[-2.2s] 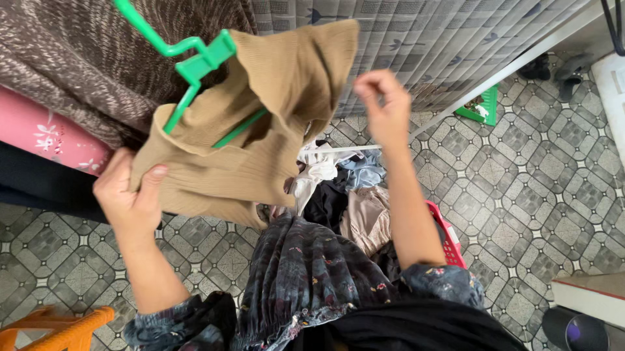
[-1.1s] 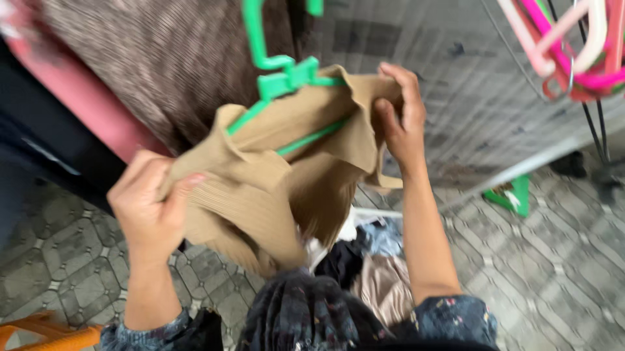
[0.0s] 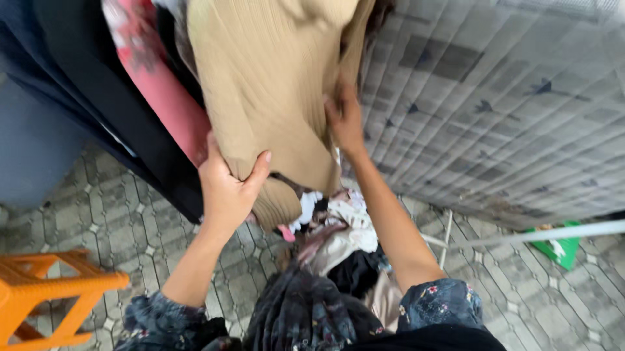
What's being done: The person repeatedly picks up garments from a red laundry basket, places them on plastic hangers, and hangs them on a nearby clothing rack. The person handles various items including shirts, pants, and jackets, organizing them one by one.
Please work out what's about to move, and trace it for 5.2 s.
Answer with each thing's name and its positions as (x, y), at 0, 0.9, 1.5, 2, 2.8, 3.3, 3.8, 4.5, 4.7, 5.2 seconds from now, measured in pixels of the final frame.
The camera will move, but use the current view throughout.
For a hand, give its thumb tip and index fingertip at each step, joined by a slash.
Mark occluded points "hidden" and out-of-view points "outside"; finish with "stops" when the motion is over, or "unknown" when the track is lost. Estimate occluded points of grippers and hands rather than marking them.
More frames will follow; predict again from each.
tan ribbed collared sweater: (273, 93) (313, 181) stops
white collared shirt: (340, 246) (340, 246) (340, 246) (340, 246) (328, 255) (333, 329) (344, 277) (342, 292) (332, 294) (342, 229)
left hand: (263, 156)/(231, 124) (275, 290)/(276, 287) (276, 314)/(276, 309) (302, 298)/(303, 294) (295, 292)/(297, 298) (286, 322)/(302, 318) (322, 280)/(324, 269) (333, 286)/(343, 274) (336, 271)/(348, 270) (353, 189)/(360, 189)
right hand: (327, 98)/(340, 74) (382, 312)/(382, 310) (336, 327)/(337, 323) (314, 276)/(314, 269) (324, 307)/(318, 305) (349, 324)/(348, 319) (350, 274)/(356, 265) (382, 261)/(373, 269) (392, 255)/(394, 253) (556, 122)/(589, 98)

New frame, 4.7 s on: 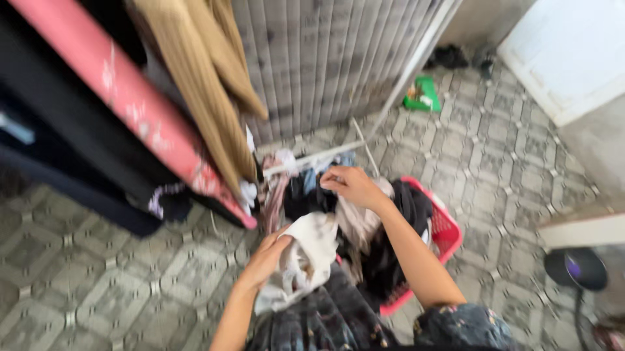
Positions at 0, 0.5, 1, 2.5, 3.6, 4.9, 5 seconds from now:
white collared shirt: (303, 258) (266, 191) (251, 74) (286, 103) (272, 132) outside outside
cream plastic hanger: hidden outside outside (328, 104) (263, 102) outside outside
left hand: (289, 235)/(299, 226) (246, 148)/(254, 144) (212, 34)/(211, 14) (242, 154)/(248, 140) (230, 165)/(219, 166) unknown
right hand: (325, 182)/(325, 180) outside outside (332, 64)/(336, 50) (278, 124)/(298, 84) outside outside

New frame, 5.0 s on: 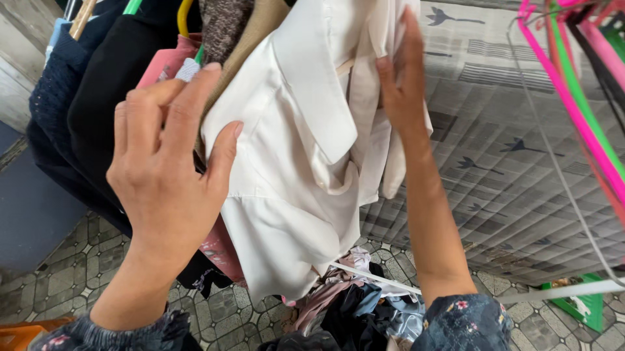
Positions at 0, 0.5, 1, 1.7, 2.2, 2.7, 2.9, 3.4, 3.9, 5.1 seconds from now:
white collared shirt: (303, 156) (235, 175) (235, 181) (256, 211) (281, 241) stops
dusty pink dress: (317, 300) (317, 300) (317, 300) (317, 300) (317, 300) (317, 300) (317, 300) (317, 300) (298, 312) outside
left hand: (234, 124)/(210, 81) (108, 129)/(90, 81) (156, 180)/(107, 146) (234, 279)/(225, 286) (256, 326)/(259, 326) outside outside outside outside outside/(287, 348)
right hand: (379, 58)/(413, 17) (272, 60)/(271, 45) (314, 174)/(314, 169) (326, 276)/(333, 273) (379, 349)/(383, 344) outside outside outside (293, 332)/(297, 323) outside

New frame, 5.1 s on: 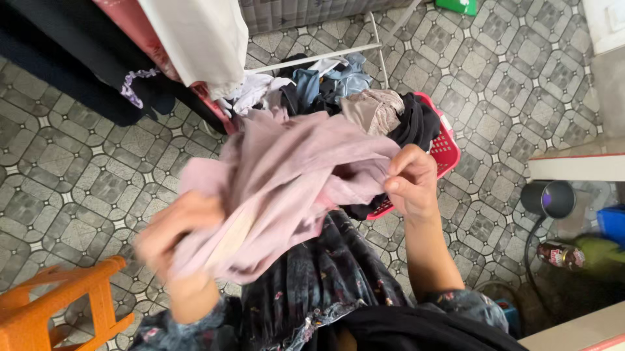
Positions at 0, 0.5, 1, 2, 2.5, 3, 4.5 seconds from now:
dusty pink dress: (283, 190) (246, 180) (341, 191) (261, 56) (243, 2) (248, 6) (300, 65)
left hand: (208, 233)/(219, 220) (141, 151)/(154, 173) (275, 214)/(279, 189) outside outside outside (280, 25)/outside
right hand: (388, 182)/(396, 172) (329, 146)/(322, 130) (462, 105)/(492, 111) unknown

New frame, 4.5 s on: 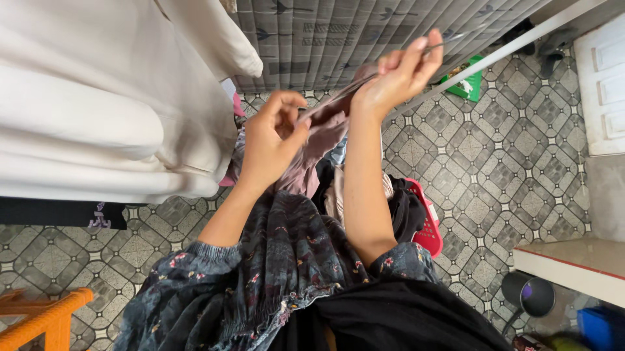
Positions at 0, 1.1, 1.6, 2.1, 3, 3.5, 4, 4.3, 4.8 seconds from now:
dusty pink dress: (314, 141) (192, 155) (105, 9) (154, 52) (170, 123) (227, 121) stops
metal wire hanger: (376, 73) (143, 13) outside outside hidden hidden hidden hidden hidden
left hand: (309, 126)/(305, 103) (3, 103)/outside unknown
right hand: (423, 44)/(434, 34) outside outside outside (341, 177)/(341, 172) (328, 203)/(330, 198) (313, 218)/(312, 212) (296, 223)/(294, 218) (254, 212)/(251, 206)

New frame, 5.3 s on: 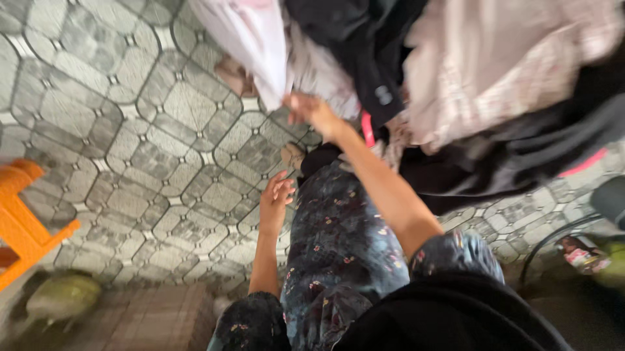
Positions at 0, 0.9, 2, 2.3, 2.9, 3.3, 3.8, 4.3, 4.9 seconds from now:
pale lilac shirt with black label: (249, 44) outside outside outside hidden hidden hidden hidden hidden
left hand: (286, 184)/(285, 172) outside unknown
right hand: (293, 102)/(285, 102) outside outside outside unknown

